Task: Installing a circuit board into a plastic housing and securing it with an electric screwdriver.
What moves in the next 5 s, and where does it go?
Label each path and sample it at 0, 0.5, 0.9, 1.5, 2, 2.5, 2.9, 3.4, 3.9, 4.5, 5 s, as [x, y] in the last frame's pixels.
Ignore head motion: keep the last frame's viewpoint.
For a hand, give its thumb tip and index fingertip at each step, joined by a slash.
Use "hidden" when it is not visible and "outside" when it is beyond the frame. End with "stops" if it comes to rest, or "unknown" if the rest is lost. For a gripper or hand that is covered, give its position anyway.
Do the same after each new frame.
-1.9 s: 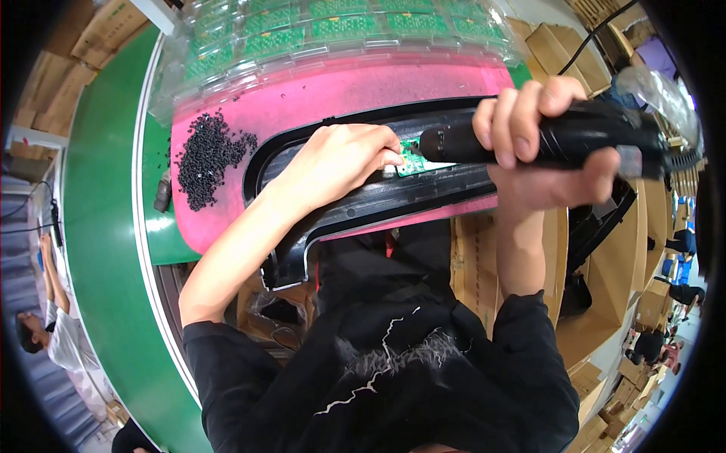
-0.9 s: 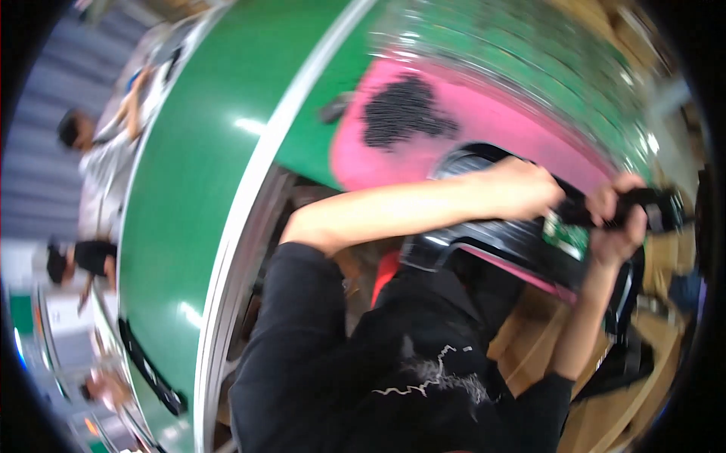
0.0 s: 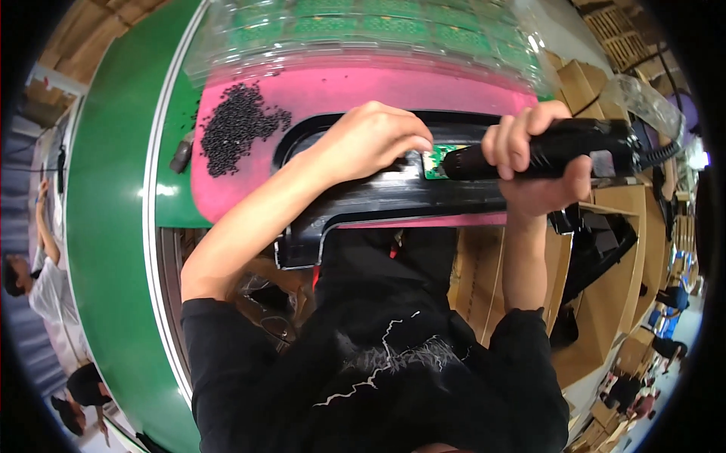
black electric screwdriver: [544, 149] [526, 146] [536, 165] [585, 168] [571, 145] [545, 124] [508, 86] stops
black plastic housing: [414, 187] [414, 187] [414, 187] [414, 187] [414, 187] [414, 187] [551, 166] [134, 64] [107, 188] [126, 330] [126, 330]
black plastic housing: hidden hidden hidden hidden hidden hidden hidden hidden [590, 249] [639, 258] [437, 176]
left hand: [426, 144]/[425, 140] [431, 136]/[420, 129] [419, 168]/[415, 157] [427, 167]/[435, 154] [415, 158]/[427, 147] [266, 169]/[252, 198] [261, 233]/[301, 224] [115, 265]/[121, 225] [100, 241]/[105, 219] [143, 196]/[153, 175] [300, 186]/[305, 176]
right hand: [600, 170]/[534, 122] [527, 168]/[488, 131] [574, 198]/[512, 133] [626, 189]/[576, 135] [582, 143]/[548, 124] [575, 95]/[562, 97] [547, 255]/[572, 211] [581, 353]/[615, 348] [568, 278]/[577, 278] [603, 283]/[610, 279] [420, 222]/[427, 215]

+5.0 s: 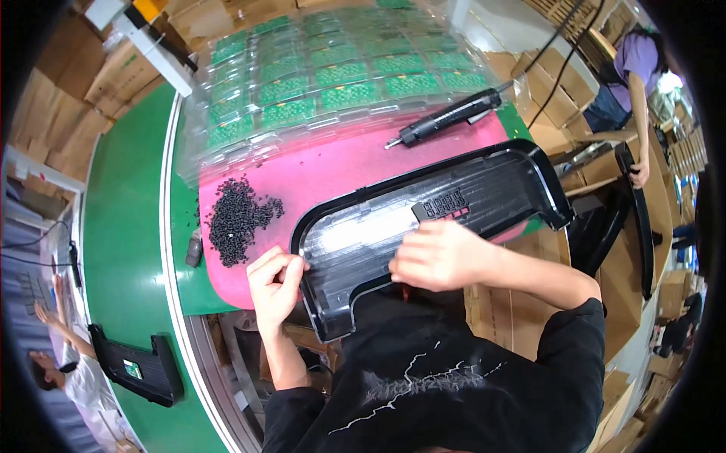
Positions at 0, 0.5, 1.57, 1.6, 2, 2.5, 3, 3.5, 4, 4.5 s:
black electric screwdriver: [446, 119] [446, 119] [446, 119] [446, 119] [446, 119] [446, 119] [446, 119] [446, 119] [434, 99] [478, 129]
green circuit board: hidden [397, 3] [342, 119] [334, 136] [428, 175] [423, 204] stops
left hand: [299, 262]/[302, 253] [291, 259]/[273, 237] [327, 207]/[308, 155] [342, 201]/[335, 152] [406, 195]/[421, 168] [401, 231]/[396, 195] [397, 234]/[393, 199] [395, 236]/[396, 189] [399, 227]/[395, 187] [401, 201]/[396, 185]
right hand: [408, 267]/[411, 259] [418, 20]/[414, 3] [373, 105]/[365, 110] [375, 130]/[362, 128] [471, 182]/[469, 131] [457, 211]/[450, 179] [453, 213]/[445, 181] [492, 122]/[502, 87] [440, 81]/[446, 71] [517, 101]/[482, 82]

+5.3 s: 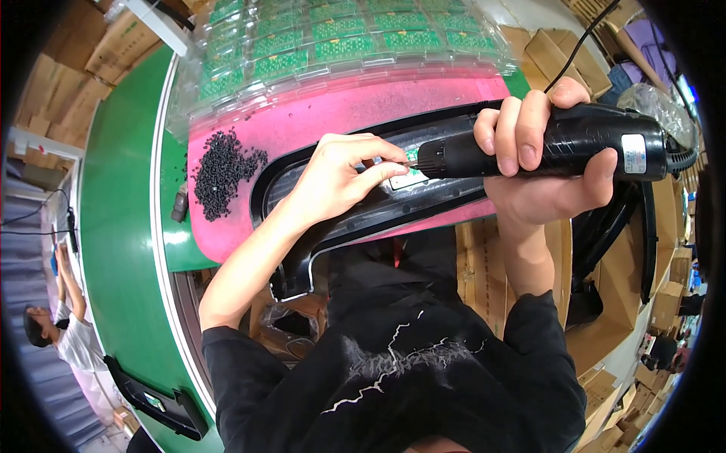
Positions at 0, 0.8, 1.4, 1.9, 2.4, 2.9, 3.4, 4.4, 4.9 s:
black electric screwdriver: [542, 145] [528, 134] [515, 98] [501, 87] [526, 127] [499, 115] [458, 91] [527, 137] [527, 118]
left hand: [401, 170]/[401, 160] [396, 165]/[397, 151] [393, 178]/[395, 170] [387, 177]/[389, 171] [397, 174]/[398, 165] [390, 154]/[387, 147] [380, 131]/[368, 133] [402, 181]/[400, 166] [256, 163]/[260, 136]
right hand: [628, 180]/[560, 89] [581, 130]/[519, 80] [502, 77]/[488, 69] [471, 73]/[465, 78] [587, 134]/[511, 87] [523, 115]/[456, 82] [420, 96]/[407, 87] [614, 157]/[528, 95] [523, 109]/[499, 99]

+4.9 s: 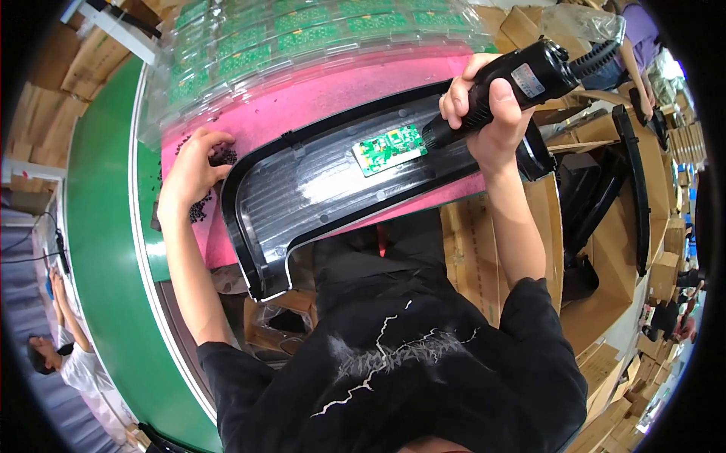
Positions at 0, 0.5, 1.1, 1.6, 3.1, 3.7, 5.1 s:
black electric screwdriver: [501, 91] [500, 92] [485, 76] [504, 114] [499, 114] [466, 111] [435, 51]
black plastic housing: [374, 176] [374, 176] [374, 176] [374, 176] [374, 176] [374, 176] [359, 158]
left hand: [227, 164]/[229, 136] [227, 158]/[228, 147] [216, 135]/[214, 128] [341, 153]/[343, 142] [364, 165]/[358, 151] [353, 186]/[361, 142] [243, 292]/[263, 253]
right hand: [493, 79]/[467, 72] [479, 80]/[461, 74] [465, 71]/[439, 66] [592, 97]/[508, 61] [585, 99]/[496, 61] [483, 95]/[423, 88] unknown

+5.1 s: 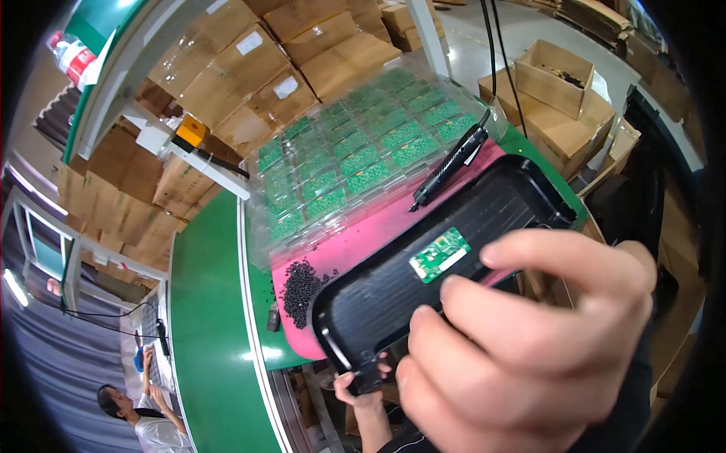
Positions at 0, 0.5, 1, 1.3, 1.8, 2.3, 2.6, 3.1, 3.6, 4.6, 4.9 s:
black plastic housing: [425, 263] [190, 302] hidden hidden hidden [222, 434] stops
black plastic housing: hidden [683, 142] [665, 153] [670, 159] [548, 194] [413, 271] [407, 271] [460, 241] [433, 275] stops
green circuit board: [439, 254] hidden hidden hidden hidden [220, 436] stops
green circuit board: hidden hidden hidden hidden hidden hidden [259, 163] [254, 171] [246, 187] [437, 253] [435, 250]
left hand: [343, 377]/[359, 348] [226, 379]/[233, 365] [214, 378]/[220, 368] [234, 342]/[241, 332] [332, 287]/[335, 275] [371, 266]/[366, 250] [359, 273]/[361, 261] [366, 277]/[369, 266] [340, 262]/[331, 233] [420, 279]/[405, 256] [420, 278]/[404, 256]
right hand: [409, 365]/[405, 364] [495, 291]/[486, 278] [659, 154]/[663, 135] [670, 156]/[674, 147] [563, 240]/[556, 228] [388, 240]/[392, 230] [303, 165]/[295, 153] [260, 168]/[250, 155] [256, 208]/[239, 165] [467, 255]/[453, 227] [466, 252]/[452, 224]

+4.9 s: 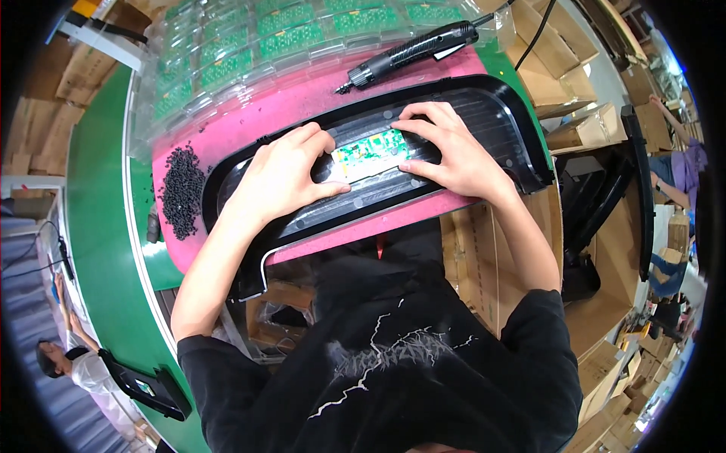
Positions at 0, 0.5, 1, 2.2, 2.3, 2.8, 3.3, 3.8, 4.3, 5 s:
black electric screwdriver: [411, 55] [411, 55] [411, 51] [499, 161] [524, 217] [478, 304] [505, 122] [457, 65] [438, 57] [401, 146]
left hand: [341, 187]/[325, 152] [339, 188]/[324, 147] [322, 172]/[318, 151] [321, 185]/[325, 181] [316, 179]/[318, 174] [341, 201]/[342, 188] [341, 163]/[339, 157] [340, 169]/[337, 164] [339, 166]/[342, 158] [340, 166]/[348, 161]
right hand: [409, 167]/[400, 126] [408, 167]/[399, 124] [444, 30]/[454, 14] [684, 160]/[558, 73] [692, 258]/[605, 135] [638, 395]/[636, 261] [634, 187]/[489, 73] [486, 44]/[419, 48] [427, 48]/[391, 51] [625, 237]/[487, 98]

